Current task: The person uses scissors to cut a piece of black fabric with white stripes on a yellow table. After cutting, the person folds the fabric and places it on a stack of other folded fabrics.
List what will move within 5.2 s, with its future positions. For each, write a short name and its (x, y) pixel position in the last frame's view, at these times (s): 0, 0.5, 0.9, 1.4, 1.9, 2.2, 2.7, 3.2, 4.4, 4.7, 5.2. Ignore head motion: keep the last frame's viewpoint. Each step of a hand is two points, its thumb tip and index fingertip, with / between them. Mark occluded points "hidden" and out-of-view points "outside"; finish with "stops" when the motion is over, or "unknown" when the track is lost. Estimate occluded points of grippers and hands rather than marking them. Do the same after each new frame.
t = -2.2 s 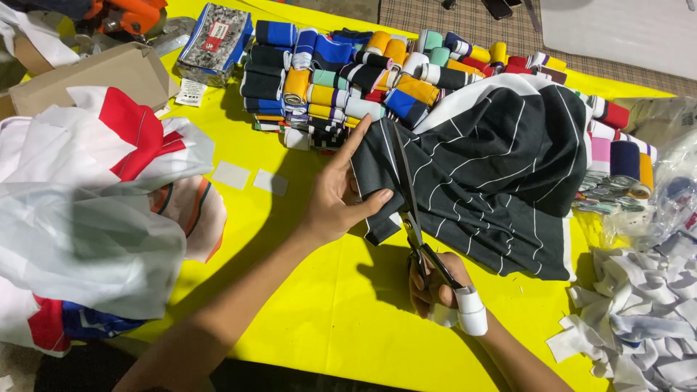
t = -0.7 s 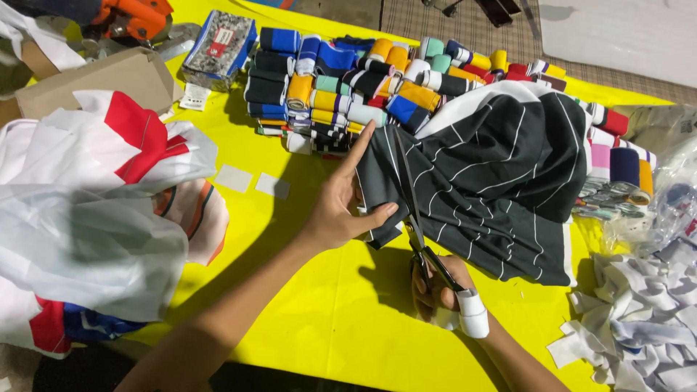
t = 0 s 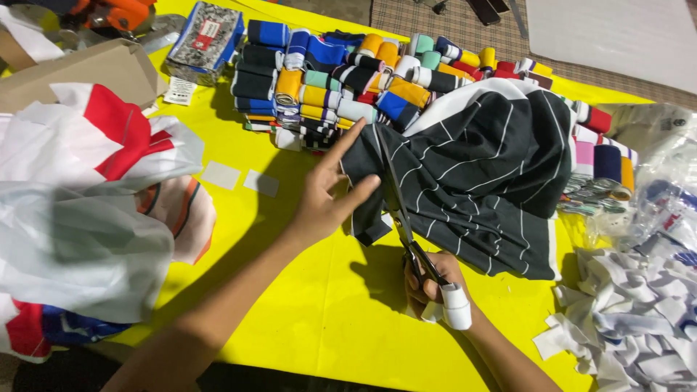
left hand: (378, 183)/(365, 124) (380, 192)/(356, 119) (384, 197)/(356, 123) (383, 198)/(355, 122) (385, 200)/(358, 124) (386, 202)/(359, 123) (390, 209)/(362, 126) (392, 213)/(361, 127) (392, 176)/(377, 116) (386, 185)/(362, 119) (387, 191)/(364, 122)
right hand: (428, 285)/(414, 289) (424, 300)/(407, 300) (425, 297)/(404, 298) (419, 294)/(407, 299) (421, 294)/(408, 298) (422, 294)/(406, 297) (420, 296)/(403, 296) (413, 298)/(405, 300) (435, 278)/(413, 288) (430, 294)/(409, 298) (428, 292)/(410, 293)

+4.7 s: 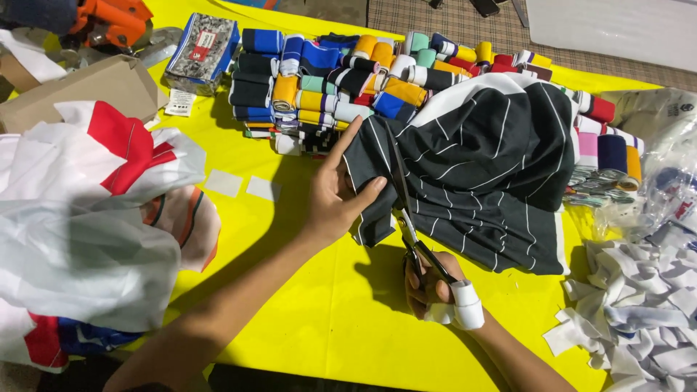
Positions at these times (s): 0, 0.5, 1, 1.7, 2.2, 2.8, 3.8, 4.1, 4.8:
left hand: (383, 185)/(357, 120) (385, 191)/(359, 123) (387, 192)/(359, 122) (387, 196)/(359, 119) (390, 200)/(360, 118) (390, 201)/(362, 122) (394, 207)/(363, 122) (374, 176)/(361, 128) (381, 182)/(360, 125)

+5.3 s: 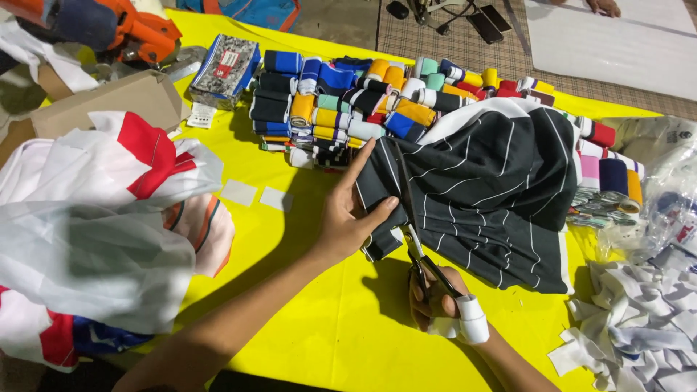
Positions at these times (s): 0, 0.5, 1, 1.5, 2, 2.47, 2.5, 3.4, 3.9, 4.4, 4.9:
right hand: (447, 302)/(422, 301) (447, 305)/(422, 302) (437, 300)/(422, 304) (438, 303)/(418, 300) (438, 300)/(419, 301) (432, 296)/(423, 302) (431, 295)/(424, 302) (444, 303)/(425, 301) (439, 307)/(422, 303) (441, 302)/(420, 302) (448, 307)/(421, 295)

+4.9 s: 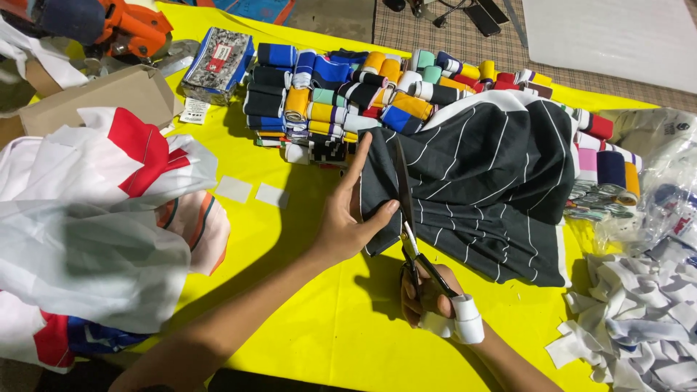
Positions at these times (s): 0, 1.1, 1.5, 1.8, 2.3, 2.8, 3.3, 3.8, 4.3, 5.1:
left hand: (395, 202)/(368, 136) (355, 161)/(345, 173) (366, 169)/(373, 183) (355, 167)/(364, 188) (342, 174)/(362, 189) (348, 177)/(353, 207) (382, 192)/(377, 180) (391, 201)/(372, 217) (391, 204)/(385, 206) (373, 186)/(353, 162)
right hand: (445, 303)/(419, 292) (435, 302)/(409, 300) (432, 301)/(410, 302) (432, 300)/(410, 299) (437, 302)/(409, 302) (439, 306)/(410, 302) (433, 302)/(411, 299) (437, 298)/(407, 292) (435, 297)/(409, 295) (432, 300)/(415, 303)

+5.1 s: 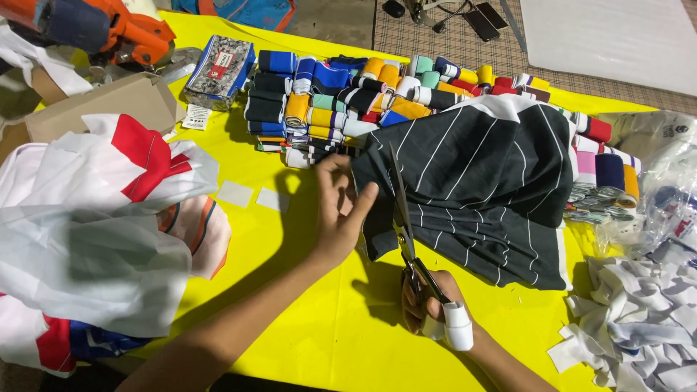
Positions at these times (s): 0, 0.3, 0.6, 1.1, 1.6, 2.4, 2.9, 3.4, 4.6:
left hand: (374, 191)/(353, 167) (372, 184)/(367, 149) (379, 188)/(357, 148) (368, 180)/(363, 147) (388, 202)/(363, 150) (390, 207)/(360, 147) (390, 205)/(360, 144) (393, 208)/(362, 145) (399, 216)/(367, 149)

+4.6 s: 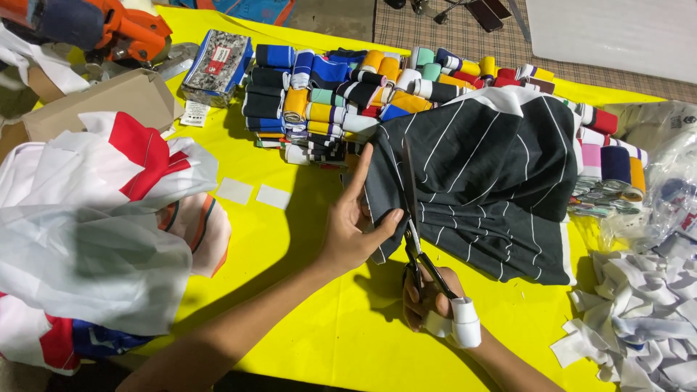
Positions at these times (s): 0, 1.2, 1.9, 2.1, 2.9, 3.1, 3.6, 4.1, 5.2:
left hand: (401, 214)/(367, 146) (406, 223)/(378, 153) (396, 211)/(373, 150) (379, 186)/(345, 124) (388, 198)/(369, 144) (392, 202)/(369, 147) (395, 206)/(369, 145) (401, 211)/(371, 145) (404, 216)/(377, 149)

